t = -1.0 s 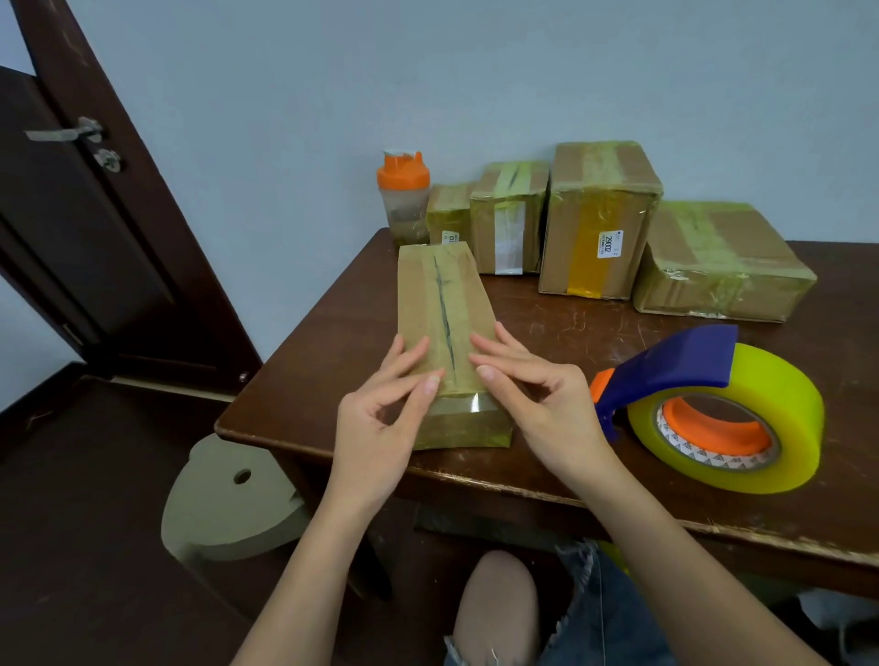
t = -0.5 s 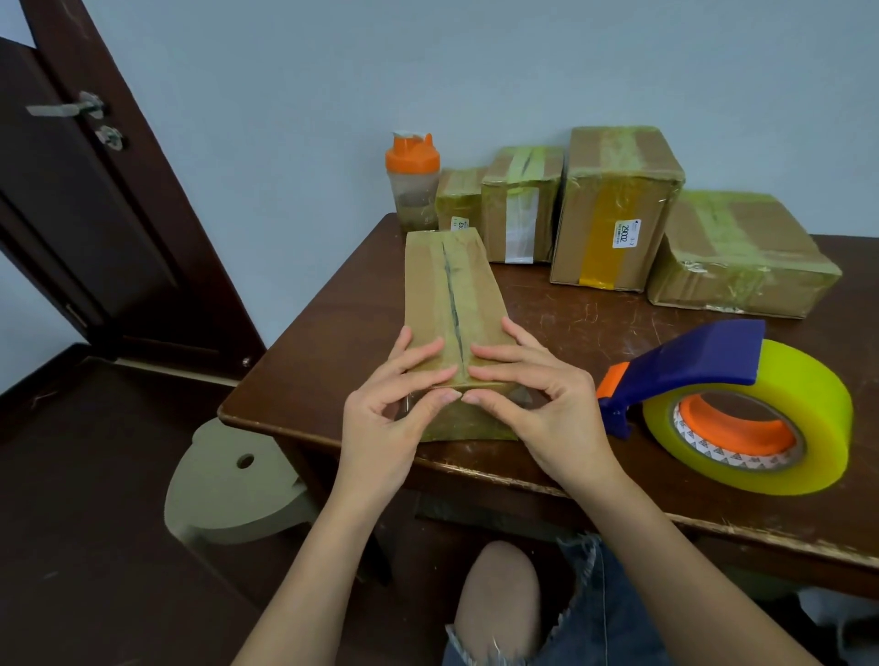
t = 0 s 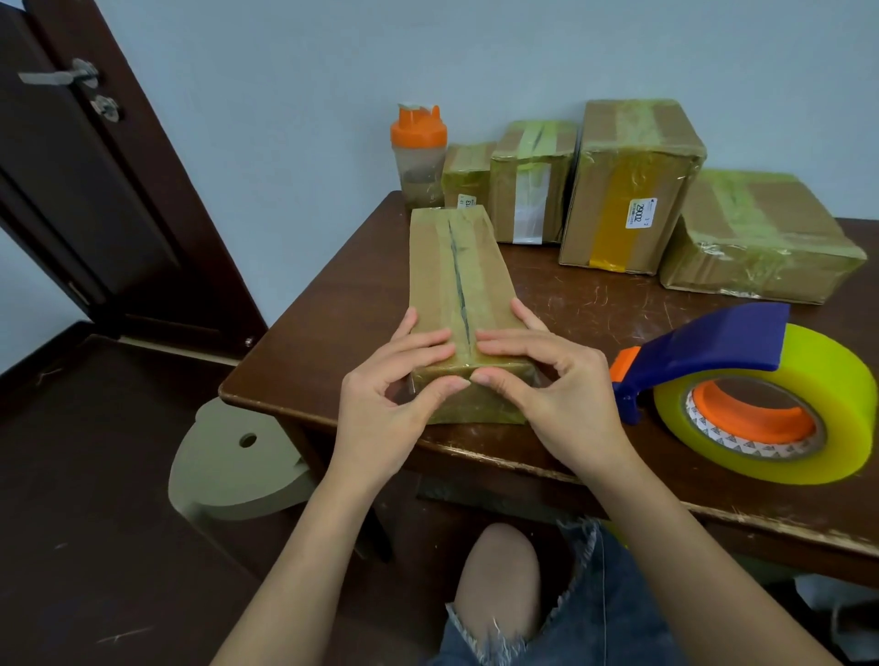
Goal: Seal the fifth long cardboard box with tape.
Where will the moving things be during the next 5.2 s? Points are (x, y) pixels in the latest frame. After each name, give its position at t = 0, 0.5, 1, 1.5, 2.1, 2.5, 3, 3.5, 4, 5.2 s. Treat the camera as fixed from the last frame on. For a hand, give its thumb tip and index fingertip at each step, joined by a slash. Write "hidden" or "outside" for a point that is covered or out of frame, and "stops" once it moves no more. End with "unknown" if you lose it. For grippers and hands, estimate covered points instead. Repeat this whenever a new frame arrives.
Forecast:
long taped cardboard box: (464, 314) (464, 317) (465, 319) (465, 318) (465, 312) (468, 316) (467, 308) (474, 306) (476, 312) (402, 347)
left hand: (459, 378)/(458, 345) (434, 370)/(456, 345) (405, 357)/(437, 331) (420, 367)/(437, 331) (434, 369)/(434, 340) (410, 351)/(418, 317) (418, 329)/(430, 316) (444, 313)/(455, 296) (451, 329)/(462, 294) (485, 323)/(489, 305)
right hand: (476, 376)/(477, 341) (498, 371)/(489, 338) (545, 363)/(515, 321) (525, 375)/(513, 324) (514, 375)/(507, 346) (553, 333)/(528, 306) (508, 329)/(493, 303) (496, 320)/(531, 277) (521, 325)/(508, 288) (515, 298)/(501, 253)

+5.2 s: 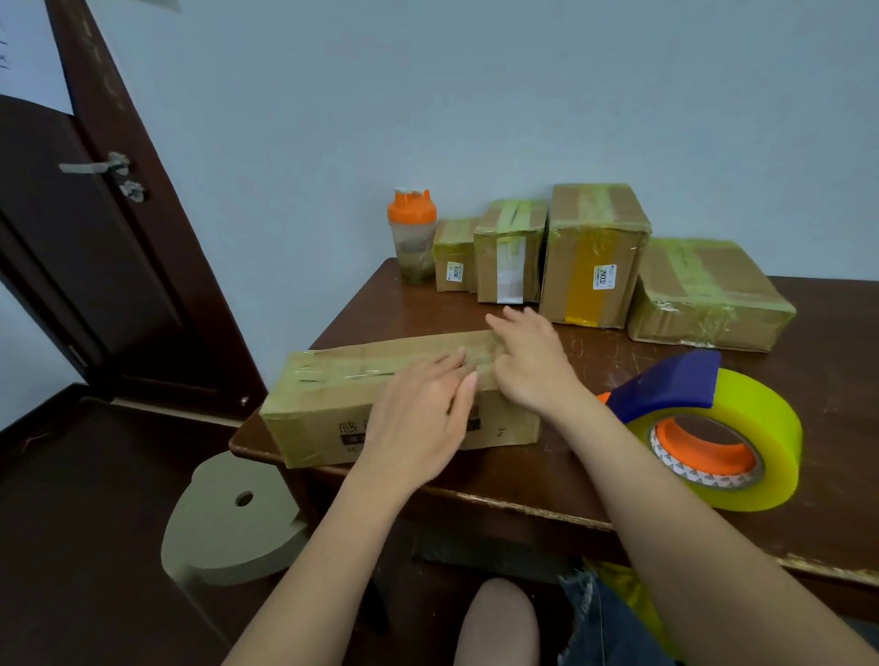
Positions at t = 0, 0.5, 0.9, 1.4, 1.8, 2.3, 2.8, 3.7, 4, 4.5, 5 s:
long taped cardboard box: (401, 395) (408, 393) (413, 393) (412, 383) (410, 382) (397, 369) (467, 179) outside outside outside (869, 299)
left hand: (473, 372)/(477, 357) (375, 357)/(362, 347) (285, 369)/(279, 350) (307, 346)/(300, 327) (276, 358)/(297, 358) (314, 344)/(272, 369) (487, 260)/(402, 206) outside outside/(874, 324) outside/(865, 354) (856, 387)/(836, 347)
right hand: (499, 351)/(485, 312) (488, 347)/(480, 319) (513, 353)/(513, 307) (501, 330)/(506, 306) (506, 333)/(512, 303) (494, 346)/(505, 321) (583, 272)/(578, 242) outside outside outside outside

